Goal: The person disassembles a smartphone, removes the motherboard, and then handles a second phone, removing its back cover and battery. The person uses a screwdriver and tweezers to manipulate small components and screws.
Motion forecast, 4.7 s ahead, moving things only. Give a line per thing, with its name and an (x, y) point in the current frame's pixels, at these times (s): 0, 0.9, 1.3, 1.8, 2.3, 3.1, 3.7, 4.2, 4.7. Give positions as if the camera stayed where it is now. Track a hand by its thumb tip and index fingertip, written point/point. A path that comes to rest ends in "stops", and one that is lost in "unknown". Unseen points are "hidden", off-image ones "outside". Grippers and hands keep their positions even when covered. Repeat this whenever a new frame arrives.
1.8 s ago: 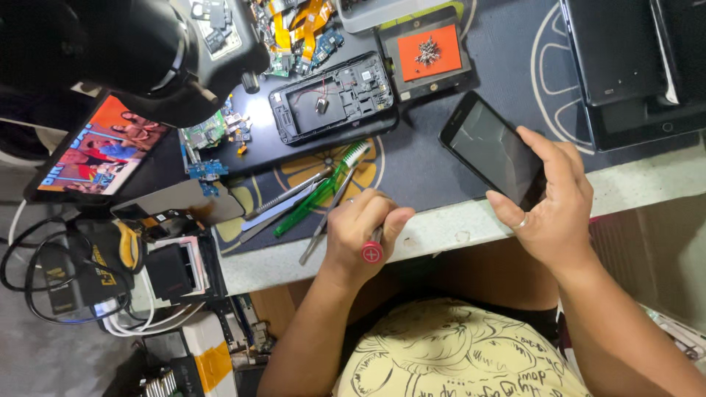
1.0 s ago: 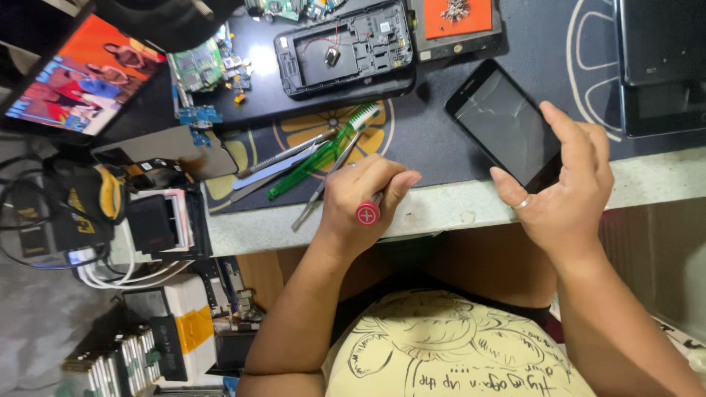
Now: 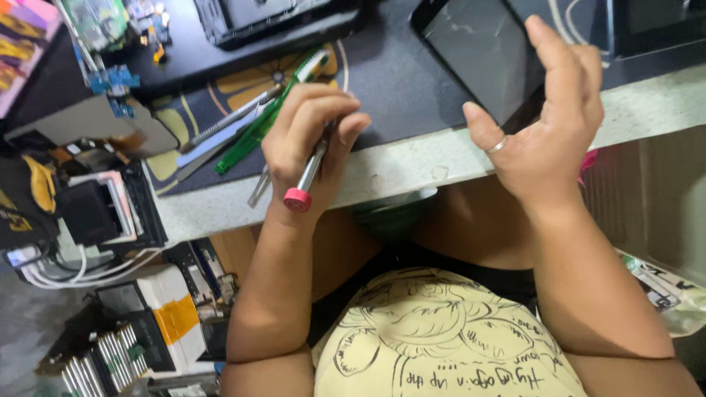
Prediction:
black phone with cracked screen: (481, 53) (451, 80) (478, 59) (495, 38) outside outside stops
silver screwdriver with red cap: (312, 168) (336, 158) (339, 167) (325, 164) (323, 158) (332, 164) (330, 166) (325, 165) (319, 171)
black phone midframe with wires: (276, 13) (276, 13) (276, 13) (276, 13) (276, 13) outside (400, 8) (610, 303) hidden
left hand: (370, 114)/(348, 104) (383, 117)/(363, 119) (379, 119)/(364, 124) (364, 119)/(351, 127) (361, 107)/(351, 116) (372, 115)/(359, 118) (370, 113)/(358, 117) (371, 111)/(363, 114) (366, 116)/(356, 122)
right hand: (462, 114)/(534, 38) (455, 130)/(494, 54) (466, 114)/(524, 52) (474, 101)/(543, 42) outside (315, 32)/outside (451, 70)/outside (603, 311)/(649, 302) (640, 231)/(660, 238)

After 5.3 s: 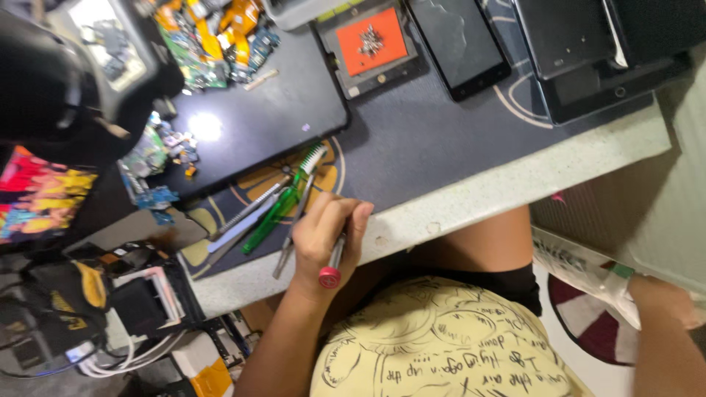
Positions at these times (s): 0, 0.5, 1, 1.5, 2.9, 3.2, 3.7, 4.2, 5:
silver screwdriver with red cap: (336, 254) (340, 245) (345, 242) (300, 287) (265, 137) (265, 137) (304, 174) (294, 182) (298, 174)
black smartphone with white and red battery: hidden hidden hidden (374, 191) (353, 178) (344, 180) (349, 193) (308, 206) (308, 206)
left hand: (367, 202)/(359, 208) (370, 197)/(362, 203) (368, 201)/(358, 206) (336, 220)/(317, 217) (305, 212)/(305, 203) (288, 237)/(283, 229) (270, 167)/(267, 141) (271, 209)/(260, 190) (241, 208)/(233, 195)
right hand: (596, 268)/(608, 276) (641, 75)/(676, 42) (585, 99)/(606, 74) (450, 197)/(435, 182) (413, 181)/(406, 152) (410, 182)/(407, 154) (405, 204)/(398, 169) (348, 179)/(326, 156) (342, 166)/(335, 156)

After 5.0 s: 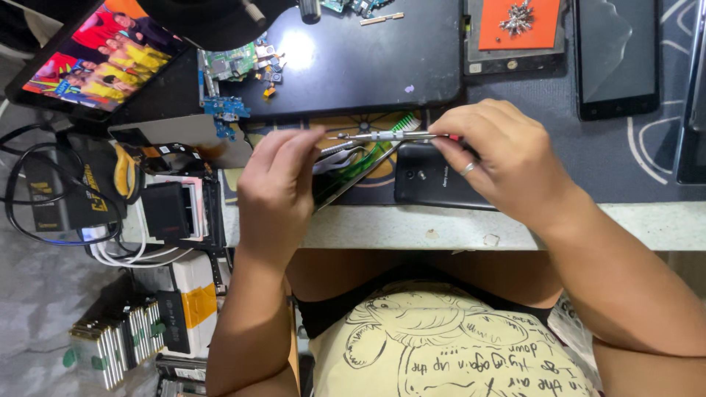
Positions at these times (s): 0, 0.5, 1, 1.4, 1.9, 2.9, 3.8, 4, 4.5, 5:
silver screwdriver with red cap: (392, 136) (400, 81) (384, 66) (385, 60) (395, 62) stops
black smartphone with white and red battery: (447, 179) (447, 179) (447, 179) (447, 179) (447, 179) (436, 182) (446, 179) (445, 178) (433, 176) (451, 168)
left hand: (316, 149)/(317, 132) (340, 167)/(342, 154) (336, 203)/(332, 189) (334, 201)/(330, 186) (312, 197)/(316, 179) (337, 196)/(343, 176) (380, 191)/(380, 183) (384, 190)/(378, 185) (381, 195)/(389, 180) (404, 183)/(360, 135)
right hand: (438, 144)/(441, 131) (451, 88)/(455, 81) (412, 50)/(408, 41) (421, 63)/(422, 39) (403, 147)/(384, 139) (441, 214)/(408, 151) (455, 192)/(431, 162) (460, 188)/(437, 162) (454, 184)/(431, 159) (465, 153)/(451, 132)

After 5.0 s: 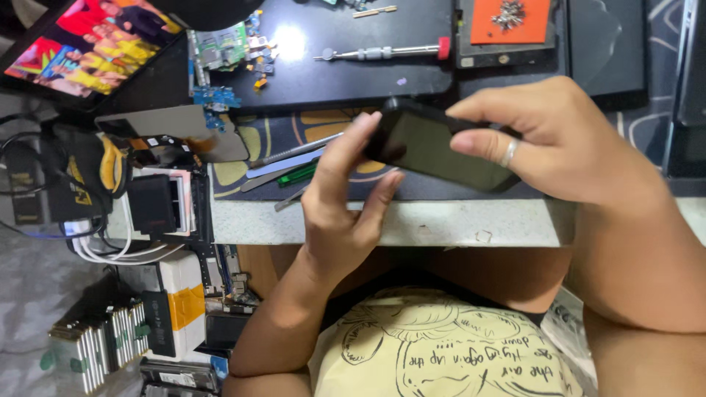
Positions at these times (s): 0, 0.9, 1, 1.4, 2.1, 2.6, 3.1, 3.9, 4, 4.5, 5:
black smartphone with white and red battery: (443, 149) (494, 180) (492, 179) (481, 181) (471, 174) (471, 179) (479, 147) (498, 133) (497, 133) (500, 135) (483, 136)
thin metal pry tool: (289, 201) (289, 201) (289, 201) (289, 201) (289, 201) (289, 201) (343, 168) (396, 168) (393, 165) (406, 139) (416, 216)
left hand: (398, 172)/(356, 119) (456, 178)/(442, 115) (457, 177)/(443, 115) (468, 190)/(452, 112) (424, 191)/(428, 169) (326, 183)/(339, 166) (303, 198)/(326, 165) (433, 160)/(425, 153) (428, 159)/(422, 150) (437, 146)/(440, 128) (445, 181)/(437, 171)
right hand: (459, 143)/(446, 123) (524, 164)/(455, 153) (523, 165)/(457, 152) (500, 165)/(477, 135) (496, 168)/(518, 148) (503, 176)/(527, 154) (508, 142)/(537, 140) (513, 137)/(523, 140) (508, 139)/(523, 140) (492, 145)/(524, 145) (488, 145)/(520, 147)

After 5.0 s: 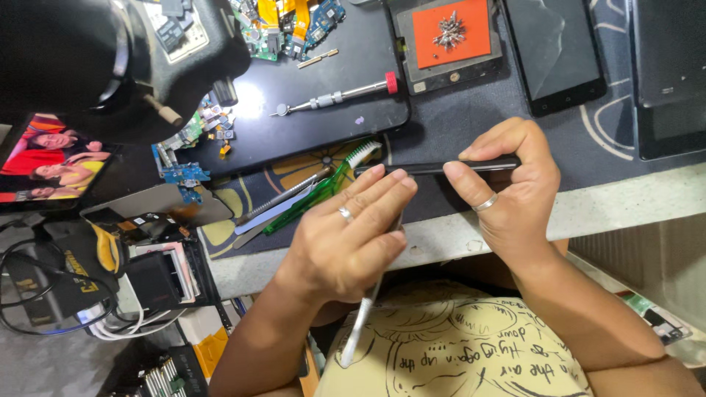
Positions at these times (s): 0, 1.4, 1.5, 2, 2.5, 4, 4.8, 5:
black smartphone with white and red battery: (436, 168) (428, 178) (429, 178) (429, 174) (430, 178) (457, 174) (440, 175) (430, 175)
thin metal pry tool: (371, 292) (261, 263) (262, 261) (327, 298) (282, 295) (380, 319) (335, 334) (290, 319)
left hand: (403, 229)/(389, 228) (331, 223)/(328, 215) (336, 218)/(316, 210) (363, 223)/(340, 233) (354, 220)/(336, 221) (423, 233)/(389, 243) (380, 240)/(359, 251) (352, 246)/(326, 249)
right hand: (448, 168)/(481, 164) (448, 171)/(481, 163) (445, 170)/(479, 166) (435, 170)/(474, 166) (433, 174)/(473, 169) (428, 198)/(513, 138) (425, 190)/(514, 125) (428, 191)/(515, 128)

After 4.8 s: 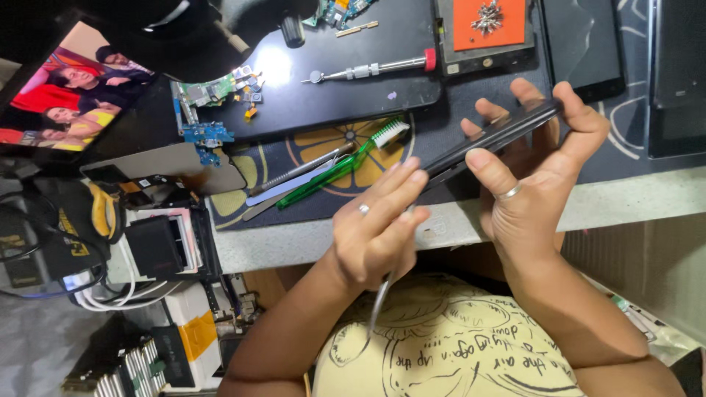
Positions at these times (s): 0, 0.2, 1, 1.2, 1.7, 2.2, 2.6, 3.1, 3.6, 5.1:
black smartphone with white and red battery: (488, 143) (476, 143) (465, 161) (464, 161) (458, 167) (476, 174) (522, 173) (566, 186) (564, 161) (480, 165)
black phone back cover: hidden hidden hidden hidden hidden hidden (492, 164) (455, 159) (397, 193) (368, 84)
thin metal pry tool: (386, 285) (340, 267) (340, 237) (344, 246) (359, 289) (338, 260) (385, 268) (424, 285) (338, 234) (318, 261)
left hand: (418, 206)/(405, 210) (390, 210)/(369, 208) (402, 187)/(375, 183) (404, 189)/(377, 187) (414, 212)/(387, 213) (425, 204)/(397, 191) (432, 194)/(446, 189) (430, 192)/(418, 173) (342, 229)/(333, 215) (378, 229)/(377, 175)
right hand: (466, 161)/(560, 102) (468, 162)/(558, 107) (403, 202)/(424, 156) (401, 203)/(433, 152) (405, 204)/(467, 153) (422, 200)/(493, 143) (474, 206)/(547, 140) (584, 242)/(646, 166) (608, 148)/(650, 125) (467, 208)/(500, 157)

